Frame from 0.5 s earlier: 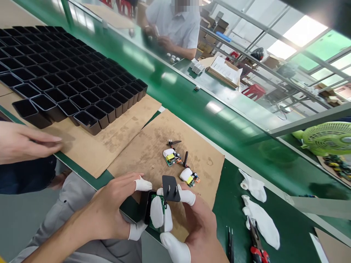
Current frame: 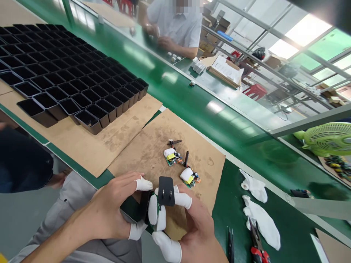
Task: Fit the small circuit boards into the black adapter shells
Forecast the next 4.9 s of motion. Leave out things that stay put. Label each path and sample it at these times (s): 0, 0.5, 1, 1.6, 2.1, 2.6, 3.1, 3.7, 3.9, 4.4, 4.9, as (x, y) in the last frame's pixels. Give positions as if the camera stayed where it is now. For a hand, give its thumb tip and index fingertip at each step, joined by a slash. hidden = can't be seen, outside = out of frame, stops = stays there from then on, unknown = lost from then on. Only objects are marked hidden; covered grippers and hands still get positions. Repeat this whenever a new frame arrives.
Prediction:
black adapter shell: (135, 207) (135, 207) (135, 207) (147, 206) (148, 206) (161, 191) (201, 168) (209, 171) (209, 169) (212, 171) (209, 173)
circuit board with black plug cap: (157, 211) (157, 211) (156, 211) (153, 209) (152, 207) (164, 190) (213, 165) hidden hidden hidden hidden
left hand: (140, 214)/(152, 192) (140, 213)/(150, 194) (139, 214)/(151, 191) (139, 214)/(151, 192) (143, 213)/(148, 196) (158, 198)/(156, 184) (203, 174)/(205, 165) (205, 177)/(215, 162) (203, 170)/(212, 158) (211, 175)/(205, 160) (204, 178)/(202, 159)
right hand: (151, 231)/(162, 199) (154, 229)/(161, 199) (150, 229)/(161, 196) (145, 222)/(148, 194) (143, 219)/(149, 199) (162, 206)/(176, 182) (213, 178)/(218, 164) (226, 173)/(211, 168) (222, 178)/(206, 168) (226, 185)/(211, 172) (204, 191)/(216, 167)

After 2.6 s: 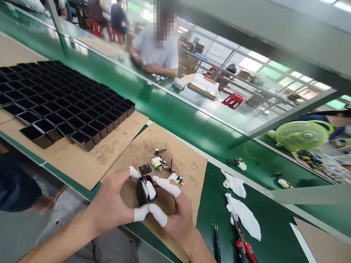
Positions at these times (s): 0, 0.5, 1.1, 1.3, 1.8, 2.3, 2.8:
black adapter shell: (145, 191) (179, 169) (185, 170) (184, 168) (187, 170) (186, 173) (180, 189)
circuit board with black plug cap: (148, 190) (188, 165) hidden hidden hidden hidden (192, 186)
left hand: (144, 198)/(142, 186) (182, 174)/(182, 166) (182, 175)/(186, 162) (179, 170)/(184, 159) (186, 173)/(182, 162) (181, 177)/(182, 162) (190, 183)/(185, 184)
right hand: (147, 205)/(156, 181) (188, 176)/(192, 164) (197, 170)/(188, 168) (193, 174)/(184, 168) (195, 178)/(188, 171) (180, 186)/(191, 167) (214, 185)/(204, 163)

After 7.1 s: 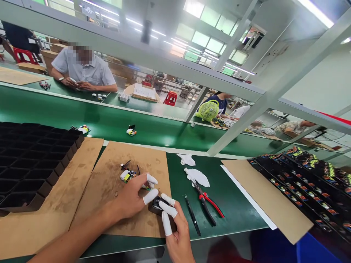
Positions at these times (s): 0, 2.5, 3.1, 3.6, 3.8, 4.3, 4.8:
black adapter shell: (157, 206) (160, 204) (147, 213) (144, 211) (145, 211) (145, 210) (158, 211)
small circuit board with white pad and yellow transformer: (132, 131) (115, 152) stops
left hand: (156, 191)/(156, 189) (120, 152)/(115, 150) (120, 153)/(116, 149) (120, 152)/(115, 149) (120, 152)/(115, 149) (120, 153)/(115, 150) (118, 156)/(113, 151)
right hand: (165, 213)/(158, 201) (166, 212)/(160, 204) (152, 222)/(148, 215) (151, 221)/(144, 217) (153, 217)/(147, 214) (151, 218)/(149, 215) (163, 214)/(160, 206)

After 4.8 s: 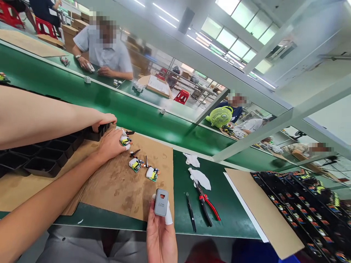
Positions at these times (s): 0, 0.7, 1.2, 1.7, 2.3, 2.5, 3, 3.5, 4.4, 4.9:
black adapter shell: (161, 202) (162, 197) (160, 214) (147, 220) (129, 229) (112, 229) (97, 233) (98, 232) (94, 227) (94, 228)
black tweezers: (191, 212) (191, 212) (191, 212) (191, 212) (181, 221) (156, 252) (130, 247) (134, 244) (128, 244) (125, 246)
left hand: (128, 144)/(124, 139) (130, 147)/(126, 142) (159, 232)/(159, 211) unknown
right hand: (166, 207)/(163, 199) (166, 202)/(167, 203) (168, 213)/(155, 204) (170, 211)/(167, 210) (172, 213)/(173, 207) (147, 244)/(141, 236) (128, 242)/(115, 246) (131, 237)/(124, 258) (122, 241)/(108, 243) (118, 242)/(111, 258)

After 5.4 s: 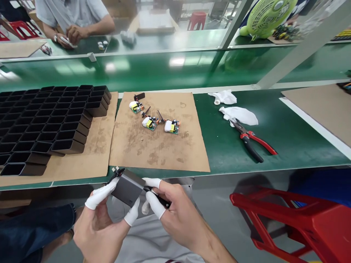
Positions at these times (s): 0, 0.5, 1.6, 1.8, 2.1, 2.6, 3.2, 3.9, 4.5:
black adapter shell: (130, 185) (131, 186) (132, 187) (133, 186) (135, 184) (136, 184) (132, 187) (133, 189) (133, 168)
black tweezers: (159, 197) (159, 196) (164, 196) (165, 194) (179, 195) (178, 195) (167, 195) (168, 200) (233, 142)
right hand: (145, 196)/(133, 193) (146, 194)/(139, 200) (148, 196)/(142, 202) (153, 195)/(144, 198) (167, 195)/(156, 190) (162, 191)/(152, 188) (154, 192)/(140, 182) (153, 194)/(140, 183) (223, 140)/(221, 136)

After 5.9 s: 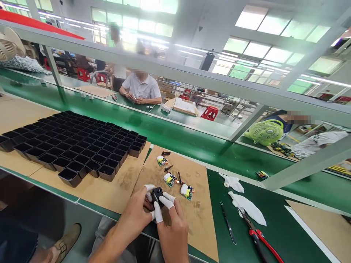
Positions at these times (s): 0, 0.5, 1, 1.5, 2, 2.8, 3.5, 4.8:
black adapter shell: (157, 197) (155, 197) (163, 198) (164, 206) (166, 207) (172, 204) (169, 207) (170, 214)
left hand: (151, 213)/(155, 192) (152, 211)/(158, 201) (160, 213)/(154, 187) (150, 194)/(151, 187) (149, 193)/(151, 188) (148, 193)/(150, 189) (151, 194)/(153, 193) (151, 195)/(153, 196)
right hand: (162, 205)/(157, 198) (162, 206)/(155, 204) (169, 211)/(161, 199) (174, 218)/(166, 206) (174, 220)/(167, 208) (178, 217)/(172, 204) (172, 216)/(168, 203) (172, 227)/(170, 214)

